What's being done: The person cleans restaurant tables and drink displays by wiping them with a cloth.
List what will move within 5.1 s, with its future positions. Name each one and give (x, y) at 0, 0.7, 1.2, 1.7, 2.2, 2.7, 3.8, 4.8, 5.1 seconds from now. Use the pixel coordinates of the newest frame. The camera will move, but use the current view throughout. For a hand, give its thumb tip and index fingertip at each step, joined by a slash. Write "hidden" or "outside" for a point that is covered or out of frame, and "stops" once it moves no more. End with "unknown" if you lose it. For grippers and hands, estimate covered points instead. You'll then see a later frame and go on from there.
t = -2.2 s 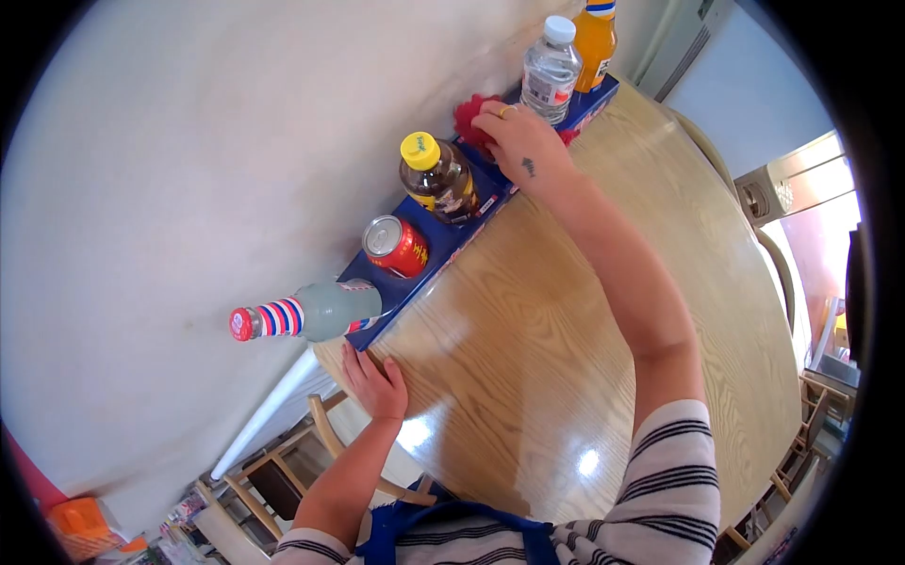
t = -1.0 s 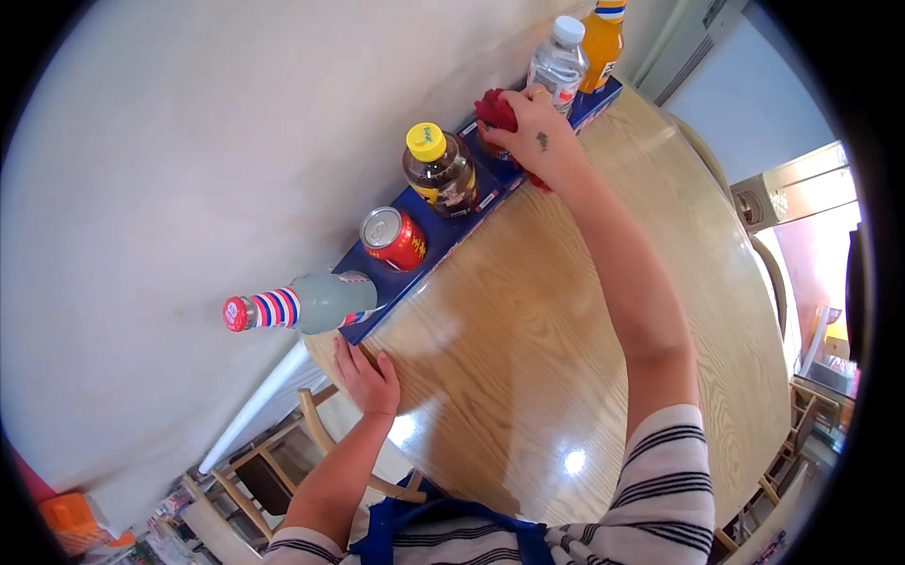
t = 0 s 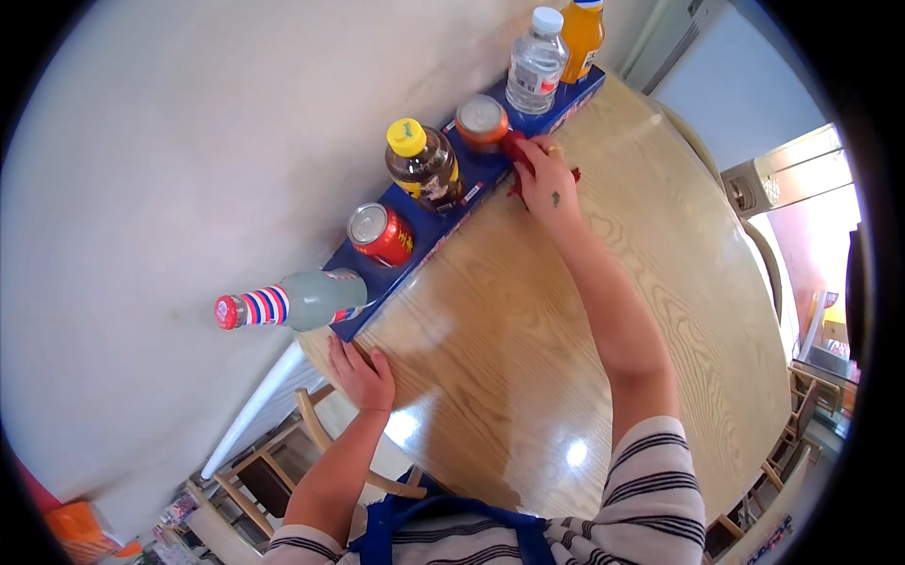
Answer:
red cleaning cloth: (526, 161) (493, 227) (400, 321) (408, 468) (553, 251) (580, 90) (578, 115) (569, 157) (624, 91)
left hand: (374, 352)/(343, 338) (374, 351)/(343, 336) (343, 368)/(322, 353) (334, 424)/(322, 408) (466, 319)/(458, 285) (467, 316)/(454, 280) stops
right hand: (521, 160)/(519, 139) (484, 250)/(475, 228) (402, 353)/(385, 338) (391, 465)/(389, 447) (548, 279)/(551, 259) (576, 118)/(569, 91) (563, 83)/(553, 83) (575, 178)/(558, 165) (618, 113)/(612, 101)

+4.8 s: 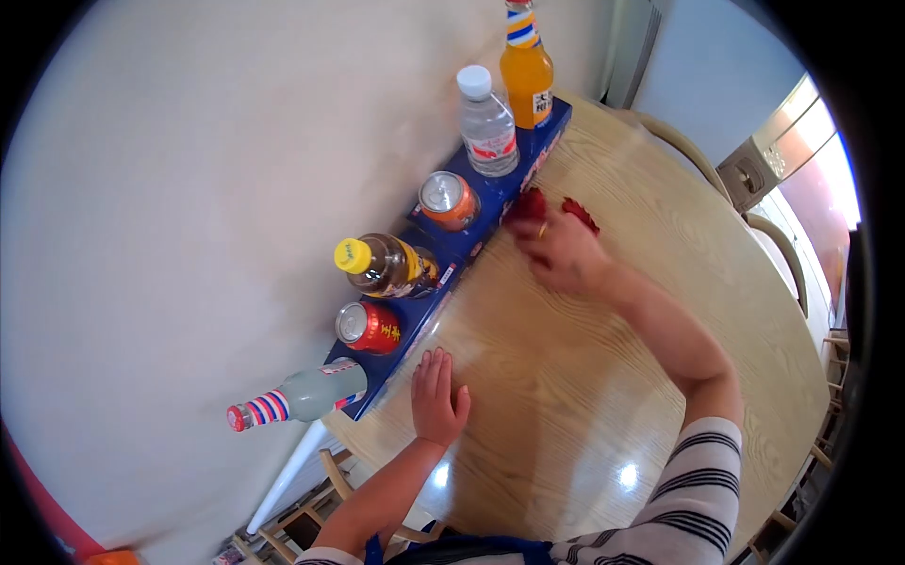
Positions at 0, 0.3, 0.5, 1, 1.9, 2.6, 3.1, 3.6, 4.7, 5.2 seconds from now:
red cleaning cloth: (543, 212) (595, 116) (624, 127) (780, 312) (583, 154) (793, 407) (642, 335) (740, 453) outside (748, 496)
right hand: (553, 234)/(534, 223) (593, 142)/(585, 130) (598, 132)/(599, 125) (765, 283)/(769, 283) (586, 187)/(576, 171) (787, 400)/(796, 391) (619, 356)/(633, 335) (722, 461)/(731, 454) (654, 556)/(666, 555) (740, 507)/(744, 501)

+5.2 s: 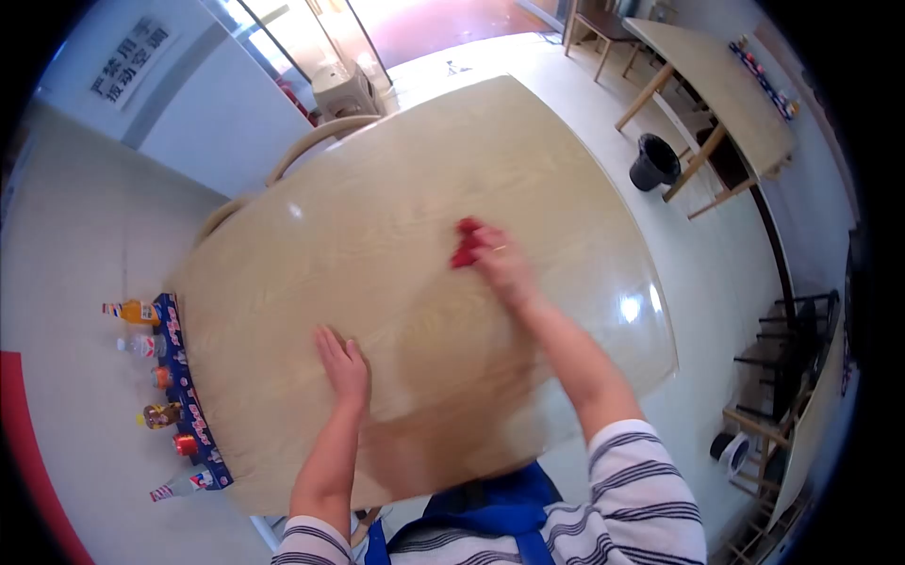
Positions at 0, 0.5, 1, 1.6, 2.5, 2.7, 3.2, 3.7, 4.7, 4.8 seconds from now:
red cleaning cloth: (468, 243) (348, 199) (398, 101) (654, 273) outside outside outside outside outside outside
left hand: (352, 345)/(327, 333) (357, 337)/(329, 329) (359, 338)/(329, 328) (355, 353)/(323, 349) outside outside outside outside outside outside
right hand: (481, 256)/(478, 248) (355, 203)/(349, 202) (393, 106)/(397, 104) (648, 279)/(653, 263) outside outside outside outside outside outside

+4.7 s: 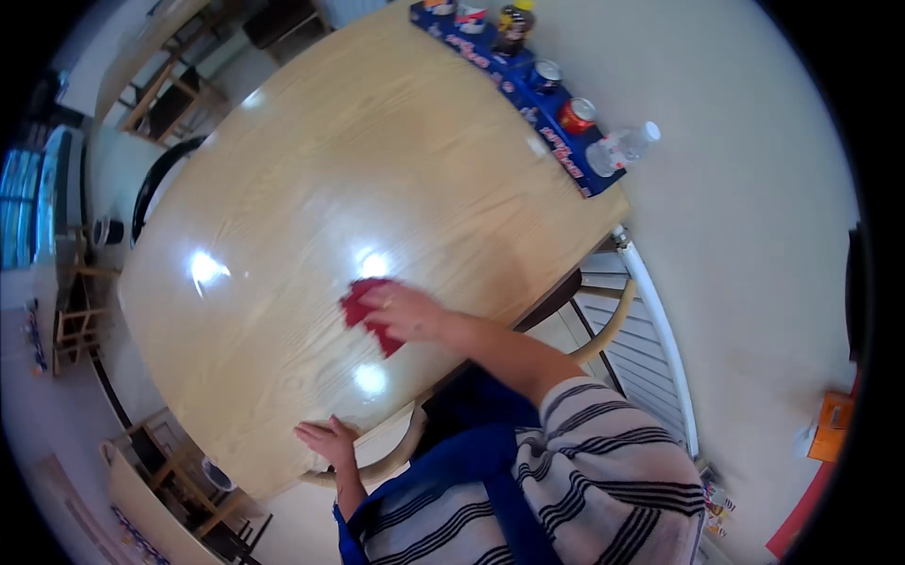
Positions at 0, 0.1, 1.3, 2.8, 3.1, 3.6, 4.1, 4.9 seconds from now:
red cleaning cloth: (373, 311) (480, 235) (557, 89) (627, 267) (578, 24) (569, 93) (604, 136) (612, 119)
left hand: (332, 418)/(299, 423) (329, 415)/(298, 418) (403, 246)/(371, 242) stops
right hand: (387, 330)/(373, 322) (490, 259)/(478, 239) (568, 95)/(569, 76) (619, 236)/(611, 235) (597, 32)/(581, 16) (587, 104)/(574, 98) (629, 153)/(616, 151) (624, 126)/(612, 121)

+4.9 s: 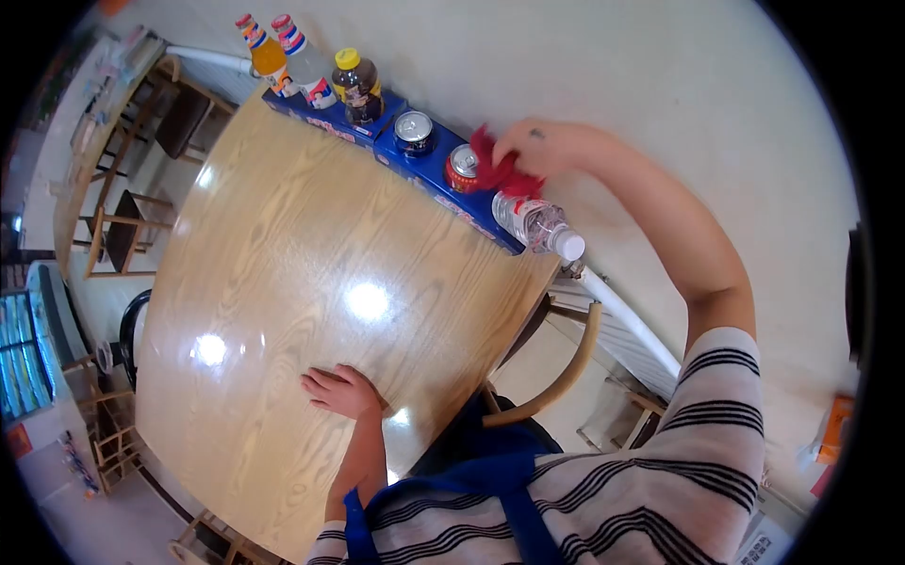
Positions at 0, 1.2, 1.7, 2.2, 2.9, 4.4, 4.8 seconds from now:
red cleaning cloth: (503, 168) (461, 326) (523, 271) (539, 231) (355, 158) (338, 139) (381, 33)
clear water bottle with white cap: (534, 225) (534, 225) (523, 202) (510, 198) stops
right hand: (520, 174)/(506, 168) (511, 328)/(500, 323) (543, 247)/(529, 241) (534, 242)/(538, 224) (371, 173)/(360, 154) (369, 151)/(367, 135) (350, 2)/outside

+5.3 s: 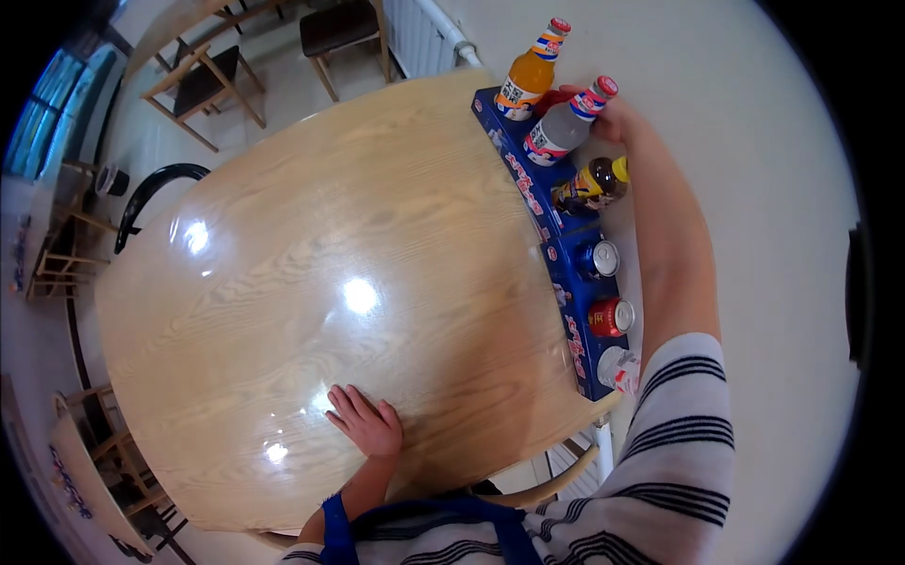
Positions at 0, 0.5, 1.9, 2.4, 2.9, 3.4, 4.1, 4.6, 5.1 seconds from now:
red cleaning cloth: (554, 102) (571, 158) (583, 214) (404, 225) (429, 150) (553, 402) (392, 436) (283, 477) (271, 493)
right hand: (570, 87)/(555, 86) (577, 159)/(585, 159) (578, 223)/(585, 218) (411, 260)/(410, 243) (390, 162)/(408, 143) (532, 418)/(548, 399) (381, 466)/(378, 455) (317, 497)/(302, 488) (278, 508)/(275, 497)

